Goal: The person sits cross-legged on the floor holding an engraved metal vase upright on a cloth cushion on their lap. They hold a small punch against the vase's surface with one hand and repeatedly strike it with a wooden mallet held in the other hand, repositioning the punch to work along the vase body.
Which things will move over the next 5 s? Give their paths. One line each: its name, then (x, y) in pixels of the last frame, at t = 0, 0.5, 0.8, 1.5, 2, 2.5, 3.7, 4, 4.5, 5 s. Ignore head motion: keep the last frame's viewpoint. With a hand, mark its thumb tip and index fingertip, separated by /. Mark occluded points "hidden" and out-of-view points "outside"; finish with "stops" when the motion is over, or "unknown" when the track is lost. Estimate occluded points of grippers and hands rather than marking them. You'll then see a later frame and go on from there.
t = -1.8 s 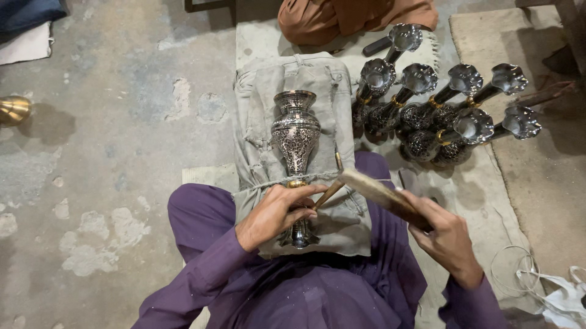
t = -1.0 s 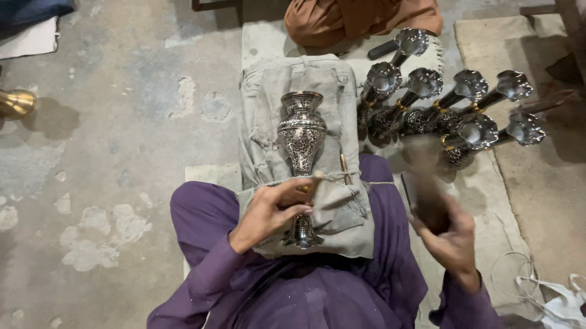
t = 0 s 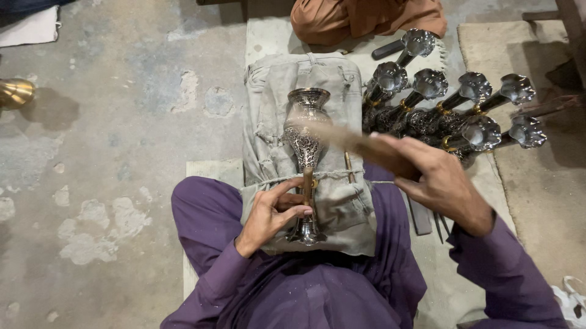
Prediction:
wooden mallet: (374, 152) (369, 151) (369, 169) (367, 160) (373, 167) (378, 148) (364, 170) (362, 171) (357, 172) (355, 176)
small metal punch: (308, 186) (307, 188) (308, 190) (306, 189) (307, 190) (306, 189) (308, 191) (308, 192) (307, 195) (307, 198)
right hand: (391, 178)/(376, 137) (389, 176)/(368, 138) (395, 181)/(370, 147) (394, 175)/(370, 138) (399, 176)/(372, 141) (392, 178)/(371, 136) (384, 180)/(360, 141) (380, 183)/(360, 144) (377, 182)/(354, 145) (373, 184)/(352, 151)

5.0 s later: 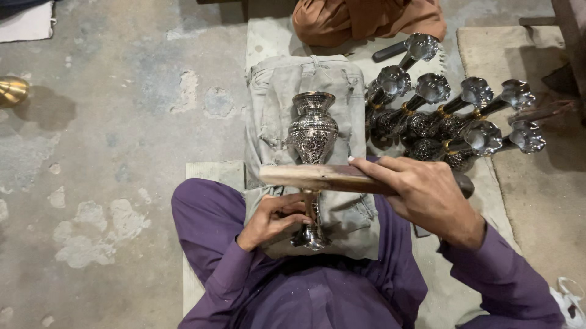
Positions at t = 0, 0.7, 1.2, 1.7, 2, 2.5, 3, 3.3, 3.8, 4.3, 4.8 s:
wooden mallet: (359, 180) (417, 190) (322, 206) (352, 199) (381, 182) (377, 163) (350, 166) (356, 147) (370, 155) (378, 161) (367, 142)
small metal punch: (309, 201) (244, 185) (279, 195) (294, 191) (293, 186) (304, 181) (305, 182) stops
engraved metal vase: (313, 156) (313, 156) (315, 161) (320, 165) (342, 156) stops
left hand: (305, 216)/(313, 192) (259, 199)/(245, 173) (304, 202)/(281, 177) (311, 207)/(295, 181) (301, 204)/(289, 178) (309, 200)/(299, 177) (308, 201)/(299, 175) (310, 201)/(301, 176) (309, 201)/(301, 176) (306, 202)/(300, 179) (311, 203)/(303, 179)
right hand: (377, 188)/(357, 155) (352, 226)/(364, 219) (326, 240)/(337, 224) (330, 238)/(332, 221) (356, 223)/(363, 212) (363, 206)/(371, 188) (374, 188)/(378, 157) (392, 168)/(380, 138) (403, 162)/(381, 139) (403, 163)/(381, 141) (401, 161)/(391, 131)

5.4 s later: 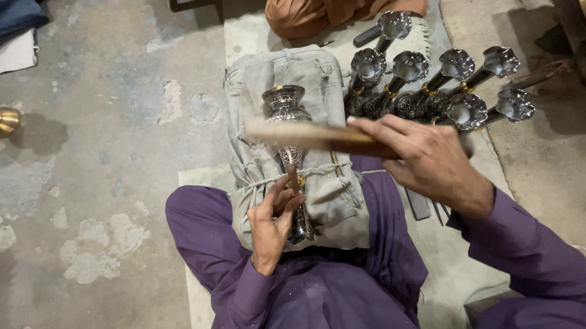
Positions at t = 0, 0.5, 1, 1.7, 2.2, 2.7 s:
wooden mallet: (353, 141) (367, 150) (376, 155) (355, 143) (365, 146) (384, 158)
right hand: (378, 156)/(354, 125) (386, 156)/(362, 129) (384, 158)/(361, 131) (387, 156)/(363, 130) (394, 159)/(375, 126) (390, 158)/(370, 134)

